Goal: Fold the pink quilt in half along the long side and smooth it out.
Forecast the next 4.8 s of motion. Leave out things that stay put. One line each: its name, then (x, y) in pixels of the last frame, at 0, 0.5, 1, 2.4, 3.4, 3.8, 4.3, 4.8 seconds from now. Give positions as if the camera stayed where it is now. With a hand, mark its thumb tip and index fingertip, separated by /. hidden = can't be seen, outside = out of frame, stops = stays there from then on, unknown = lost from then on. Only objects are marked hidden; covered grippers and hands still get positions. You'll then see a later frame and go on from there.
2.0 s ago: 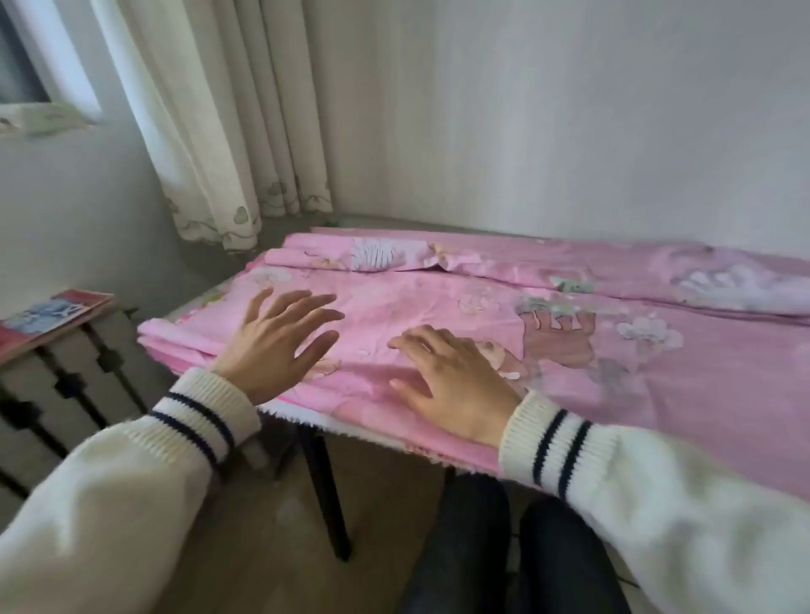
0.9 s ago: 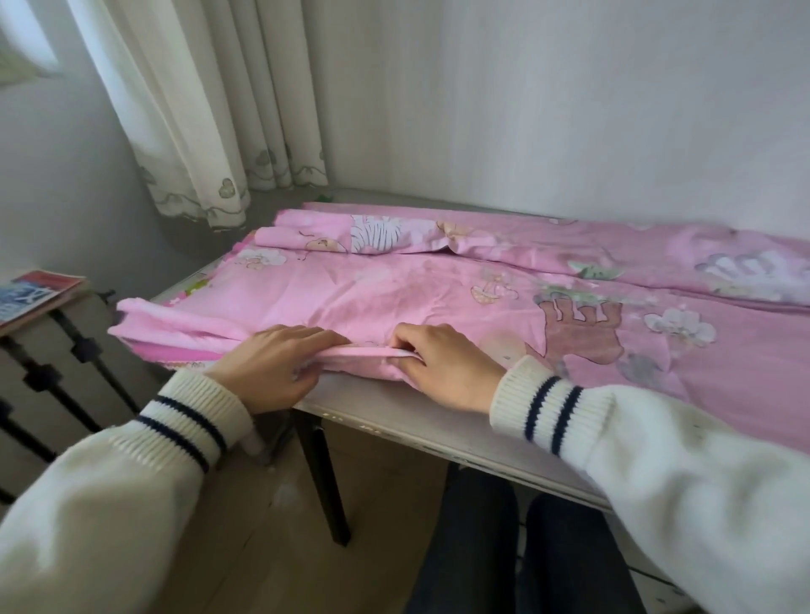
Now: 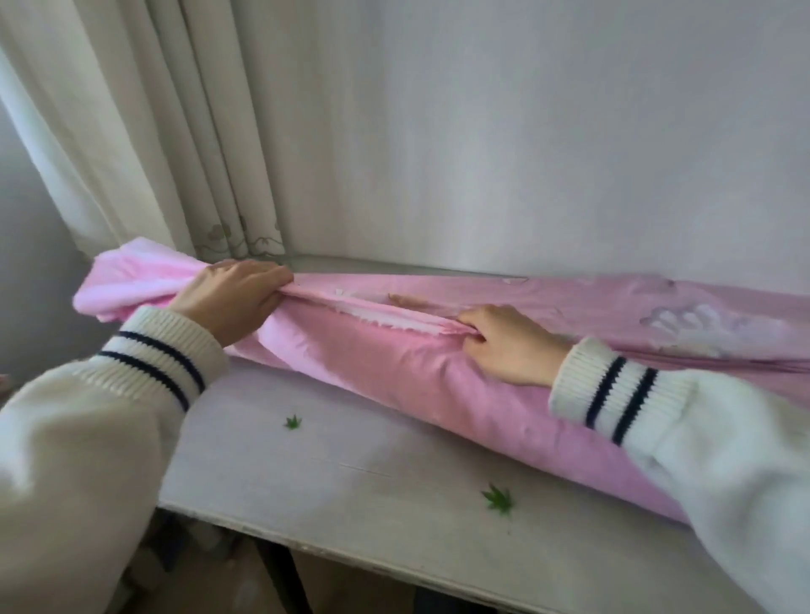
pink cartoon-print quilt: (519, 405) (519, 308) (518, 258) (486, 324) (500, 280) (519, 241) (547, 218) (599, 188)
left hand: (277, 281)/(287, 270) (312, 163)/(316, 163) (330, 120)/(335, 125) (360, 277)/(363, 266) (338, 198)/(342, 178) (301, 158)/(309, 136) (312, 72)/(307, 61) outside
right hand: (462, 331)/(467, 352) (513, 200)/(544, 227) (511, 140)/(524, 157) (468, 278)/(471, 284) (504, 200)/(506, 212) (531, 143)/(528, 149) (566, 95)/(566, 116) (654, 24)/(631, 70)

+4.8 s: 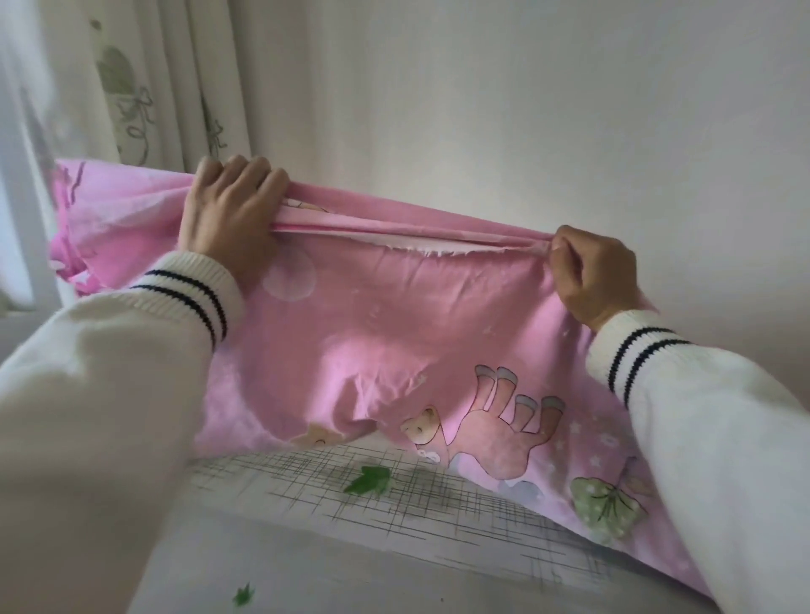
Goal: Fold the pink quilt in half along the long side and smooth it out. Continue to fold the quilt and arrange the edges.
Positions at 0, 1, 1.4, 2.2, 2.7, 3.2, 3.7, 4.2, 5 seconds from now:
pink cartoon-print quilt: (506, 392) (476, 456) (476, 463) (495, 469) (495, 469) (495, 469) (495, 469) (531, 476) (534, 478)
left hand: (257, 219)/(263, 198) (320, 363)/(318, 373) (341, 405)/(342, 388) (343, 386)/(360, 369) (402, 368)/(424, 356) (502, 387)/(525, 376) (623, 431)/(638, 422) (699, 509)/(694, 496) (688, 509)/(680, 492)
right hand: (558, 238)/(552, 263) (469, 376)/(472, 366) (465, 406)/(466, 403) (469, 395)/(468, 387) (513, 382)/(515, 376) (632, 399)/(632, 392) outside/(799, 452) outside outside

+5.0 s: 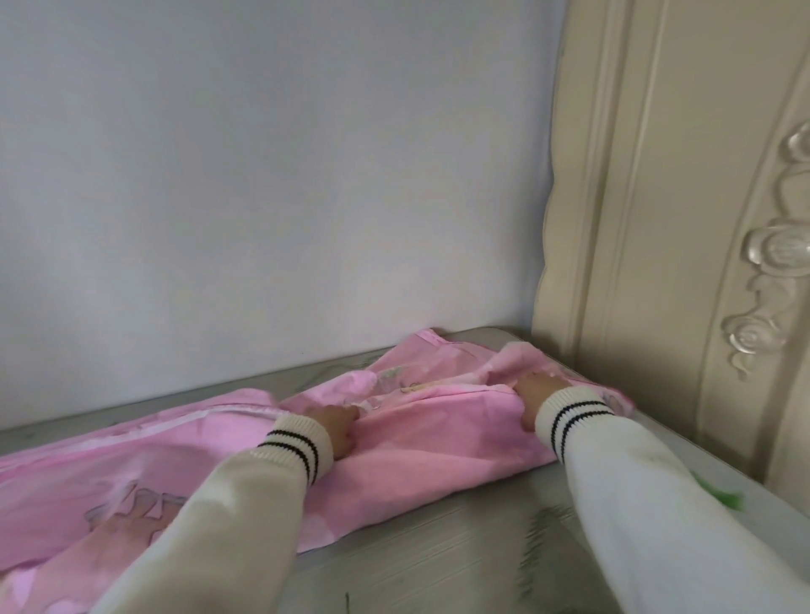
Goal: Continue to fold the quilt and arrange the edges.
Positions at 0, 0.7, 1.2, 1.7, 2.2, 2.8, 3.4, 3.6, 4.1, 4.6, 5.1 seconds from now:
pink cartoon-print quilt: (196, 475) (167, 440) (188, 450) (190, 466) (194, 462) (196, 470) (197, 473) (199, 477) (220, 477) (238, 498) (235, 509)
left hand: (356, 430)/(357, 414) (318, 328)/(320, 324) (312, 352)/(310, 343) (327, 376)/(316, 374) (338, 378)/(339, 352) (380, 400)/(375, 397) (423, 430)/(413, 401) (419, 423)/(414, 405) (451, 430)/(444, 409) (489, 482)/(484, 445) (477, 495)/(477, 448)
right hand: (523, 413)/(515, 390) (504, 292)/(507, 270) (443, 306)/(448, 280) (420, 357)/(429, 341) (459, 353)/(446, 329) (480, 379)/(502, 363) (487, 371)/(485, 371) (475, 370)/(498, 382) (522, 364)/(547, 363) (576, 406)/(597, 403) (549, 379)/(557, 336)

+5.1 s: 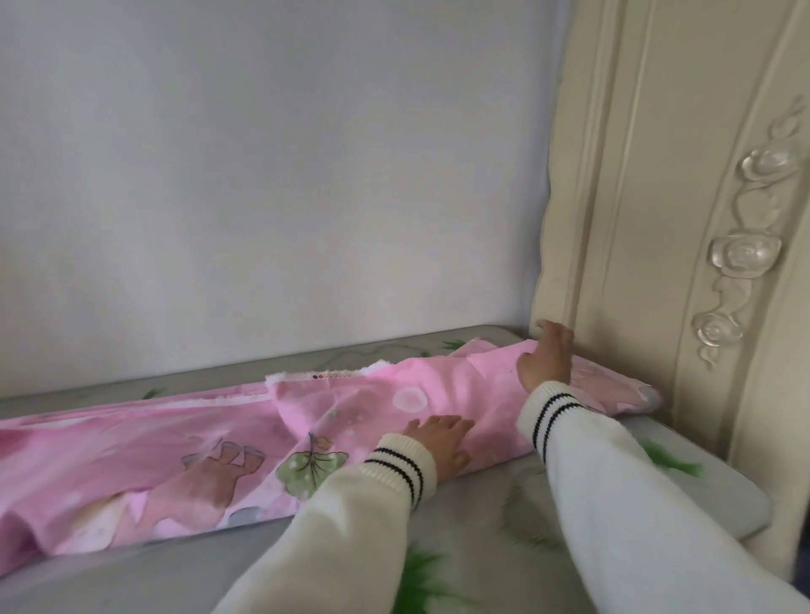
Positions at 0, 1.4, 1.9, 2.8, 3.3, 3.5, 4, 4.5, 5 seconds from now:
pink cartoon-print quilt: (266, 449) (247, 447) (244, 451) (246, 443) (184, 499) (178, 477) (248, 416) (240, 425) (237, 428)
left hand: (468, 449)/(470, 414) outside/(0, 479) outside outside outside outside outside outside outside
right hand: (534, 358)/(543, 323) (58, 491)/(58, 479) (116, 523)/(45, 454) (145, 508)/(145, 536) (134, 488)/(130, 494) (118, 462)/(137, 460) (144, 432)/(164, 434) (161, 449)/(145, 435) (77, 518)/(114, 488)

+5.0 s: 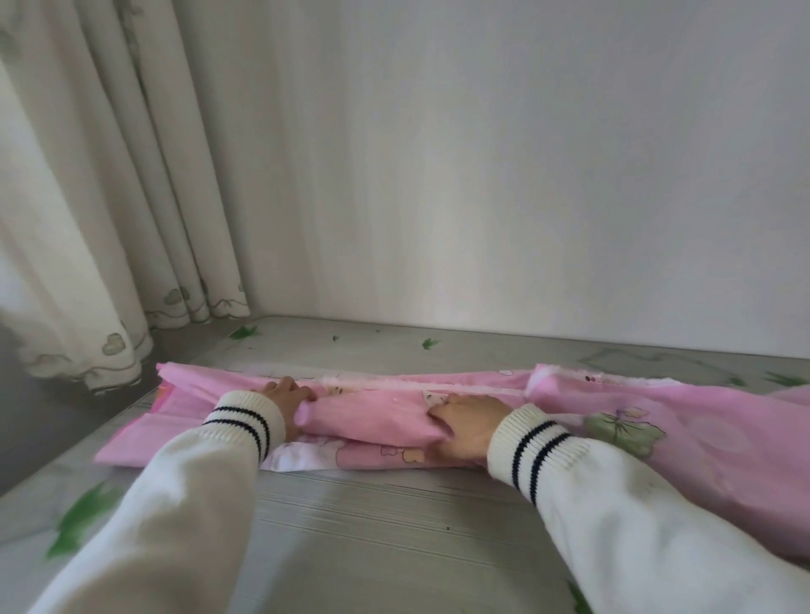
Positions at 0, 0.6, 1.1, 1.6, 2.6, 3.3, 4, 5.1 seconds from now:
pink cartoon-print quilt: (557, 411) (566, 403) (548, 421) (540, 431) (561, 435) (561, 435) (582, 451) (636, 466)
left hand: (299, 428)/(319, 388) (289, 372)/(298, 362) (299, 424)/(321, 395) (272, 412)/(278, 393) (383, 386)/(405, 366) (694, 505)/(700, 510) outside outside/(791, 459)
right hand: (421, 442)/(433, 424) (435, 401)/(457, 427) (424, 441)/(423, 402) (360, 423)/(360, 420) (482, 387)/(474, 384) outside outside outside

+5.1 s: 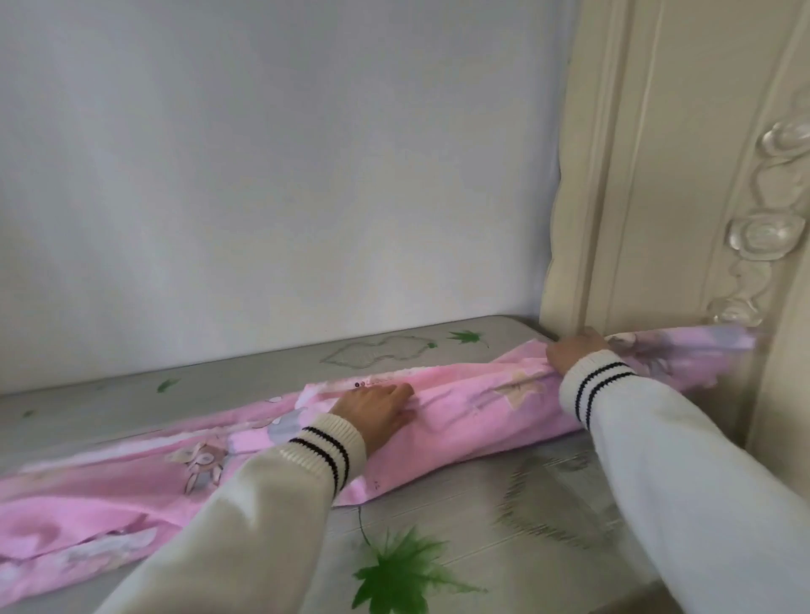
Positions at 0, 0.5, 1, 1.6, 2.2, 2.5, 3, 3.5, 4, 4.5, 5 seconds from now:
pink cartoon-print quilt: (266, 443) (270, 435) (273, 422) (279, 424) (270, 423) (214, 440) (206, 446) (221, 445) (196, 449) (268, 444) (264, 451)
left hand: (418, 403)/(405, 394) (393, 384)/(397, 375) (388, 379)/(390, 372) (387, 380)/(376, 390) (387, 381)/(371, 383) (354, 393)/(334, 387) (312, 388)/(295, 400) (309, 395)/(295, 404) (279, 404)/(289, 383) (222, 437)/(221, 420) (222, 450)/(212, 422)
right hand: (559, 345)/(552, 349) (549, 330)/(544, 330) (529, 328)/(531, 320) (519, 359)/(532, 346) (495, 369)/(494, 362) (417, 369)/(409, 369) (391, 373)/(395, 367) (395, 380)/(396, 379) (375, 376)/(372, 357) (237, 437)/(245, 406) (237, 442)/(261, 400)

